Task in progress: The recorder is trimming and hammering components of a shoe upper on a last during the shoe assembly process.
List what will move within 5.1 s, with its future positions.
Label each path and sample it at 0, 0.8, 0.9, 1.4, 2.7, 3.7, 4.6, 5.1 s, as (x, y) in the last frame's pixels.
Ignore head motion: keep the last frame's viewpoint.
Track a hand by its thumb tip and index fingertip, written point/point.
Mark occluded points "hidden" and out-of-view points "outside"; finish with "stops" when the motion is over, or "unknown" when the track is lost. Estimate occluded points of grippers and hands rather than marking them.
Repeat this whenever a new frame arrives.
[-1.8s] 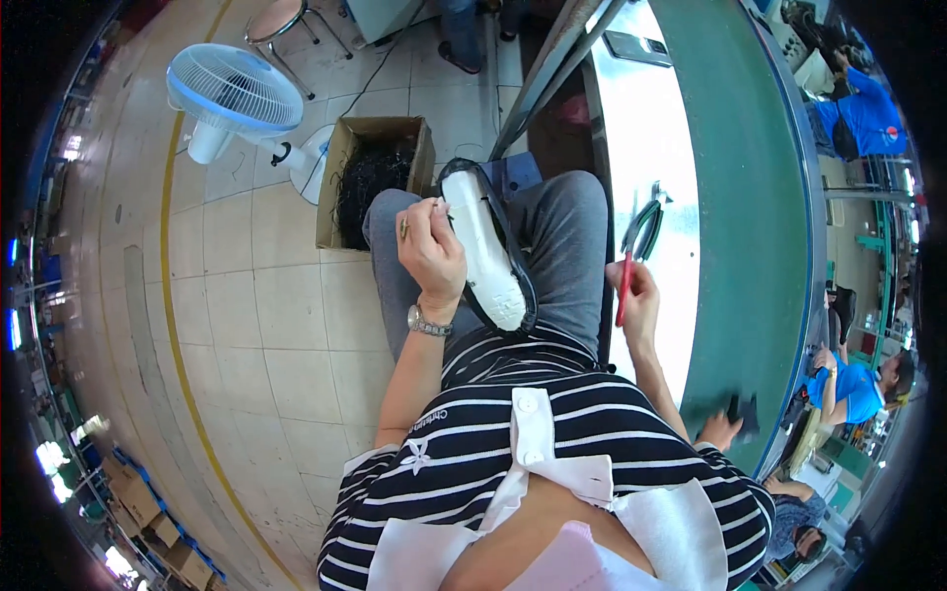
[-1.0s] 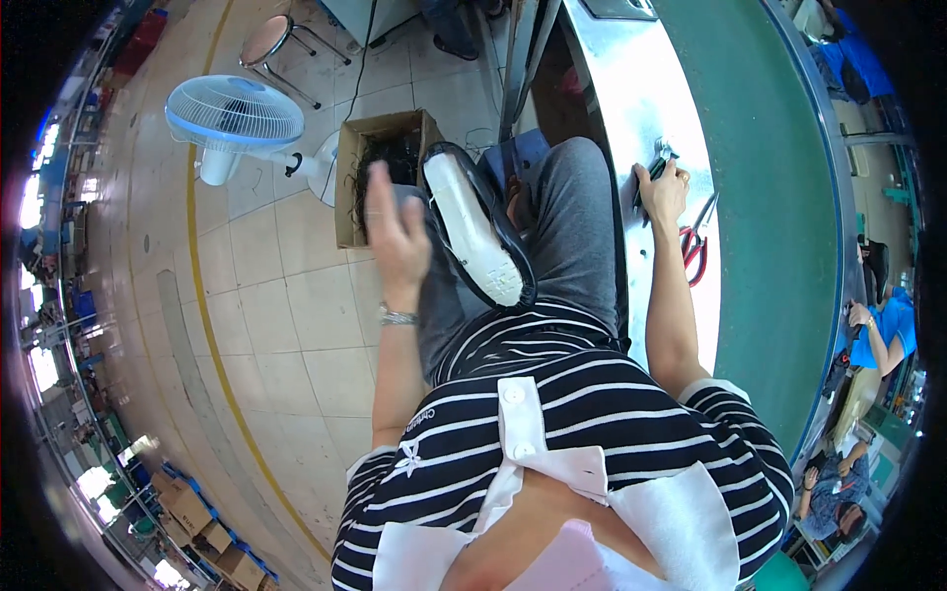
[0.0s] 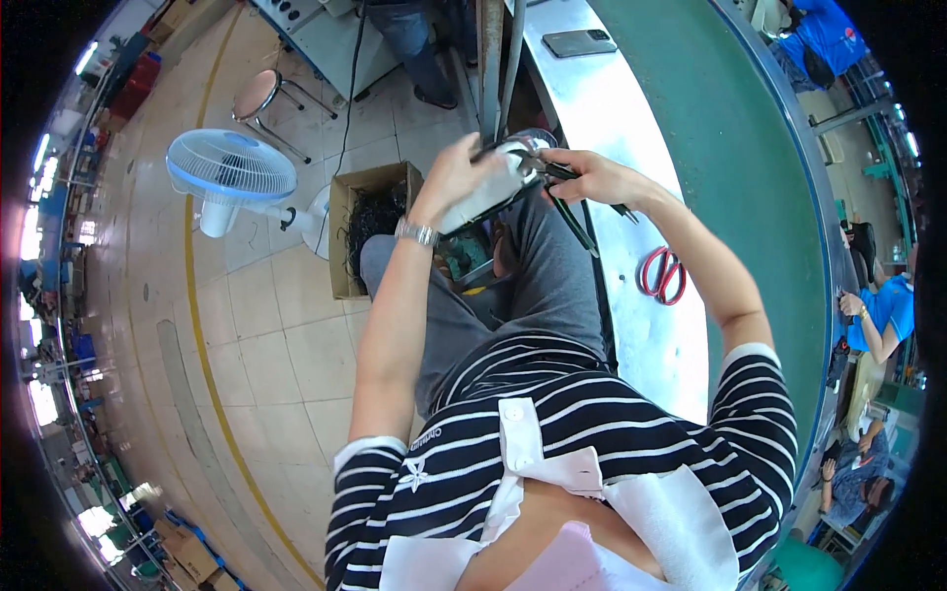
black ankle boot on a last: (493, 183) (491, 193) (500, 191) (485, 193) (491, 190) (478, 194) (469, 201) (466, 257)
green-handled lasting pliers: (559, 183) (554, 144) (554, 128) (540, 124) (522, 173) (480, 168) (473, 177) (503, 235)
left hand: (510, 168)/(478, 133) (522, 213)/(505, 166) (523, 211)/(508, 166) (522, 207)/(506, 164) (503, 195)/(487, 169) (468, 210)/(453, 180) (476, 231)/(417, 175) (465, 280)/(437, 254)
right hand: (559, 191)/(537, 157) (574, 169)/(551, 130) (555, 171)/(542, 128) (552, 163)/(548, 118) (548, 189)/(525, 139) (512, 196)/(494, 140) (499, 198)/(476, 150) (523, 247)/(499, 211)

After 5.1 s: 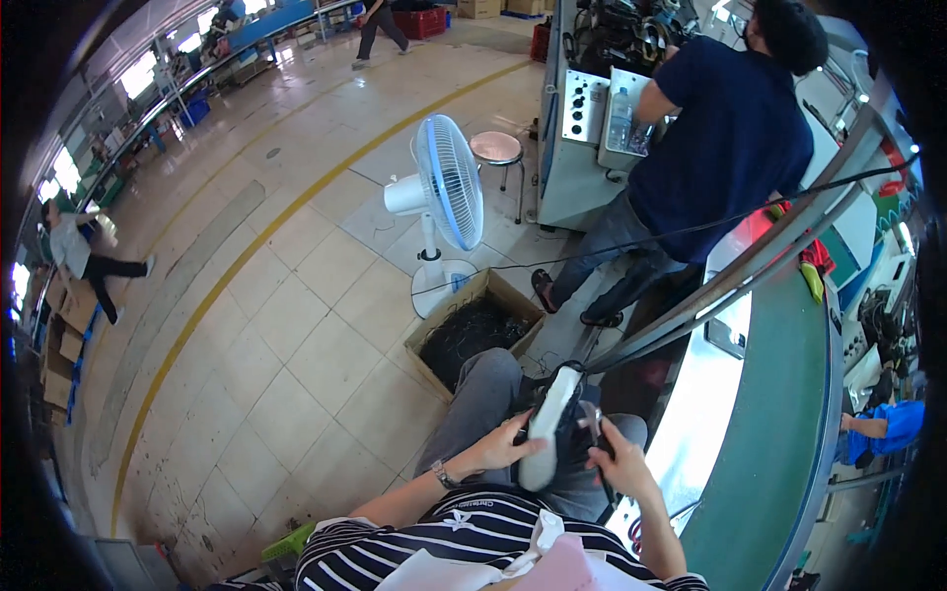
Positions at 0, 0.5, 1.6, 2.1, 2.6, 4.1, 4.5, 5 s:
green-handled lasting pliers: (598, 434) (564, 434) (537, 438) (539, 448) (535, 415) (562, 425) (543, 458) (545, 442)
left hand: (541, 439)/(531, 405) (520, 416)/(516, 423) (514, 443)/(511, 440) (512, 412)/(527, 410) (540, 413)/(546, 402) (536, 429)/(547, 407) (519, 420)/(549, 422) (539, 441)/(540, 414)
right hand: (596, 451)/(601, 416) (572, 460)/(565, 416) (570, 467)/(542, 426) (565, 472)/(541, 432) (572, 428)/(535, 399) (583, 448)/(563, 409) (590, 466)/(537, 447) (573, 458)/(535, 425)

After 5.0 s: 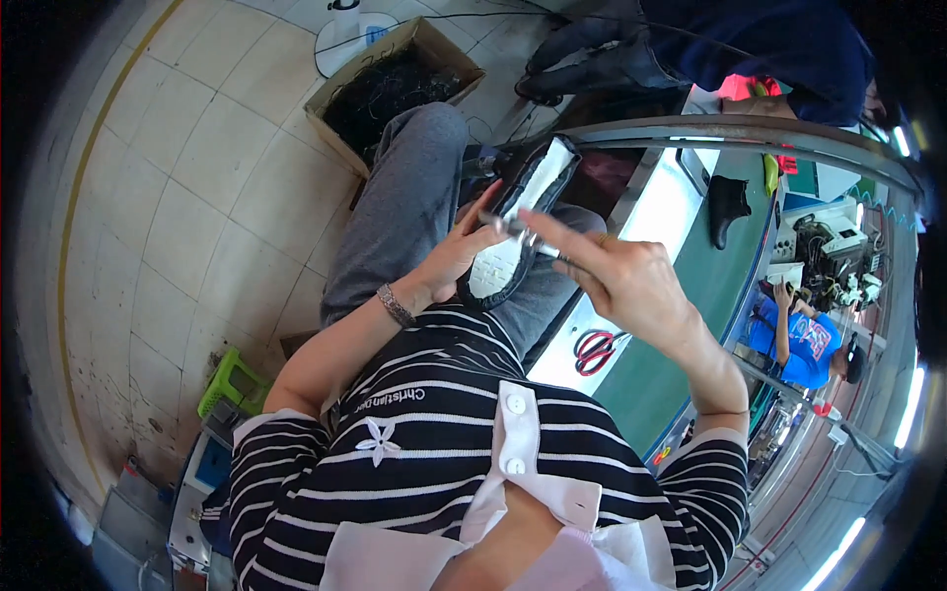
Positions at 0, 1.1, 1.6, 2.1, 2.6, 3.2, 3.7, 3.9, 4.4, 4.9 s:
green-handled lasting pliers: (530, 241) (522, 223) (500, 248) (498, 282) (520, 261) (502, 287) (561, 163) (573, 149) (640, 191) (572, 322)
left hand: (502, 230)/(497, 192) (482, 233)/(496, 198) (503, 258)/(496, 196) (496, 291)/(491, 197) (502, 296)/(495, 211) (480, 286)/(486, 277) (500, 288)/(499, 265) (495, 292)/(492, 257) (533, 215)/(517, 183) (483, 306)/(509, 193)
right hand: (561, 267)/(523, 215) (535, 255)/(526, 190) (545, 268)/(496, 225) (529, 300)/(462, 289) (540, 285)/(502, 247) (519, 299)/(476, 279) (566, 195)/(550, 141) (570, 188)/(566, 131) (607, 207)/(621, 178) (557, 311)/(541, 311)

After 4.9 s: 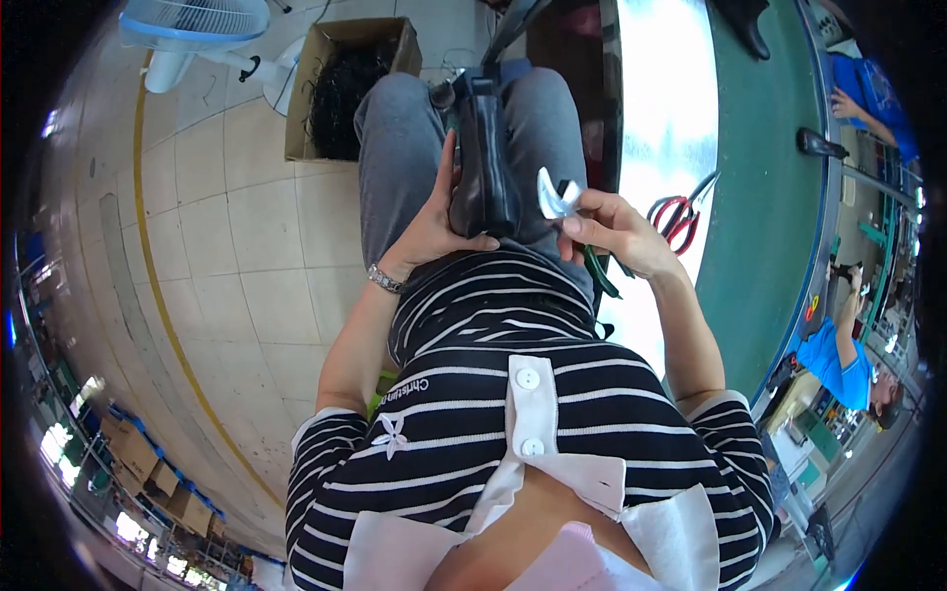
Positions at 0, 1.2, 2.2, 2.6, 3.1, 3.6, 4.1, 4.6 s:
black ankle boot on a last: (481, 160) (491, 228) (424, 192) (549, 126) (570, 127) (775, 173) (768, 275) (768, 275)
green-handled lasting pliers: (579, 229) (647, 191) (677, 200) stops
left hand: (499, 247)/(450, 128) (460, 137)/(513, 191) (433, 35)/(458, 115) (656, 228)/(608, 212) (660, 269)/(629, 236) (419, 79)/(415, 63) (374, 118)/(348, 106) (373, 121)/(348, 109)
right hand: (563, 221)/(554, 225) (643, 198)/(646, 193) (559, 227)/(572, 147) (602, 92)/(586, 54) (626, 94)/(614, 69) (806, 197)/(809, 212) (760, 107)/(761, 104) outside

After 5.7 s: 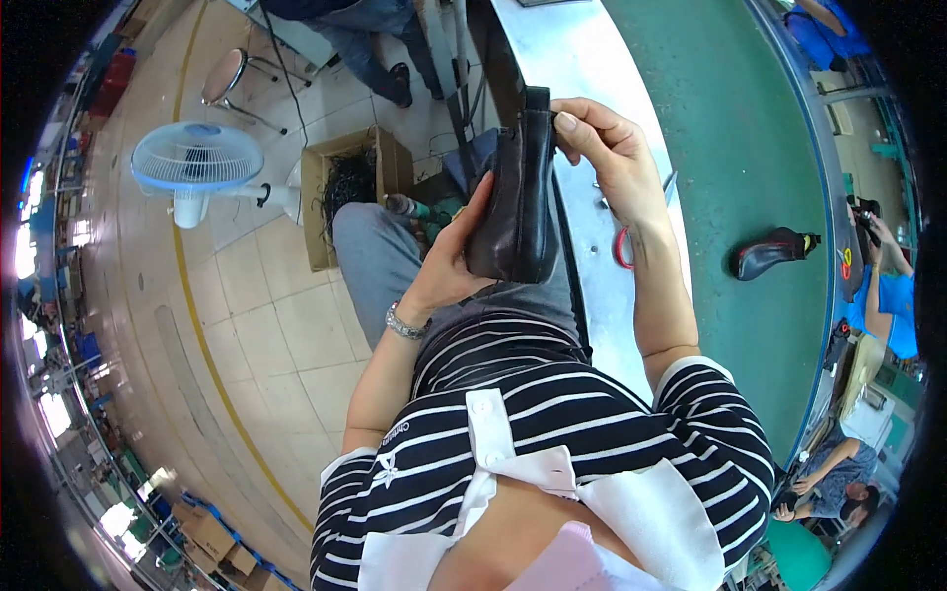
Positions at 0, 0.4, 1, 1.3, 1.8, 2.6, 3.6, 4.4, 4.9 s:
black ankle boot on a last: (516, 199) (387, 246) (400, 253) (407, 250) (409, 250) (412, 250) (419, 248) (394, 255) (394, 255)
red-handled scissors: (630, 239) (630, 239) (630, 239) (630, 239) (630, 239) (630, 239) (630, 239) (649, 233) (448, 277)
green-handled lasting pliers: (624, 211) (621, 209) (594, 210) (444, 212) (412, 200) (361, 141) (483, 151) (574, 159) (574, 159)
left hand: (514, 280)/(487, 174) (408, 295)/(386, 263) (388, 232)/(389, 223) (378, 223)/(367, 198) (377, 188)/(380, 168) (377, 185)/(375, 169) (381, 190)/(377, 166) (262, 460)/(247, 549) (303, 488)/(325, 509)
right hand: (561, 123)/(544, 108) (617, 216)/(627, 191) (586, 190)/(589, 179) (460, 233)/(459, 184) (420, 213)/(418, 170) (404, 190)/(354, 130) (492, 190)/(485, 124) (648, 247)/(672, 240) (514, 294)/(487, 293)

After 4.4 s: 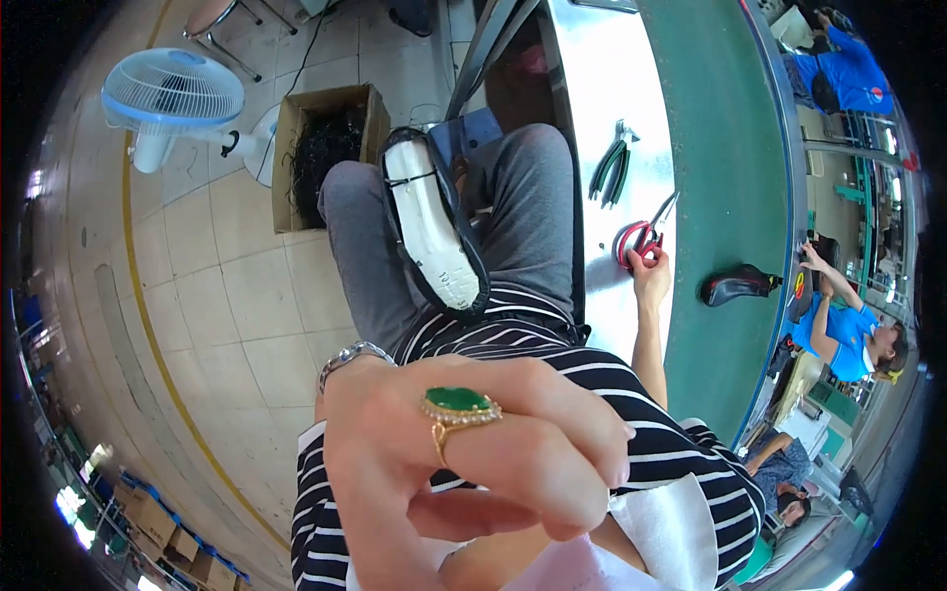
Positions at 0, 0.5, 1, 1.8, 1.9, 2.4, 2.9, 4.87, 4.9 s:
black ankle boot on a last: (434, 225) (434, 225) (434, 225) (434, 225) (434, 225) (434, 225) (489, 188) (491, 142) (491, 141)
red-handled scissors: (644, 239) (522, 261) (472, 263) (638, 256) stops
green-handled lasting pliers: (613, 160) (613, 160) (613, 160) (613, 160) (613, 160) (613, 160) (628, 157) (567, 142) (567, 141)
thin black trimmed strip: (411, 179) (411, 179) (411, 179) (264, 223) (206, 216) hidden hidden hidden hidden
left hand: (530, 510)/outside (475, 521)/(499, 535) (335, 207)/(334, 168) (310, 167)/(293, 159) (258, 155)/(238, 144) (393, 227)/(372, 231) (503, 225)/(486, 209) (500, 172)/(499, 114) (501, 171)/(500, 115)
right hand: (634, 251)/(655, 248) (582, 285)/(518, 277) (494, 254)/(492, 299) (634, 265)/(645, 264) (641, 269)/(655, 264) (619, 183)/(637, 175) (612, 160)/(624, 158) (543, 175)/(545, 124) (547, 173)/(547, 123)

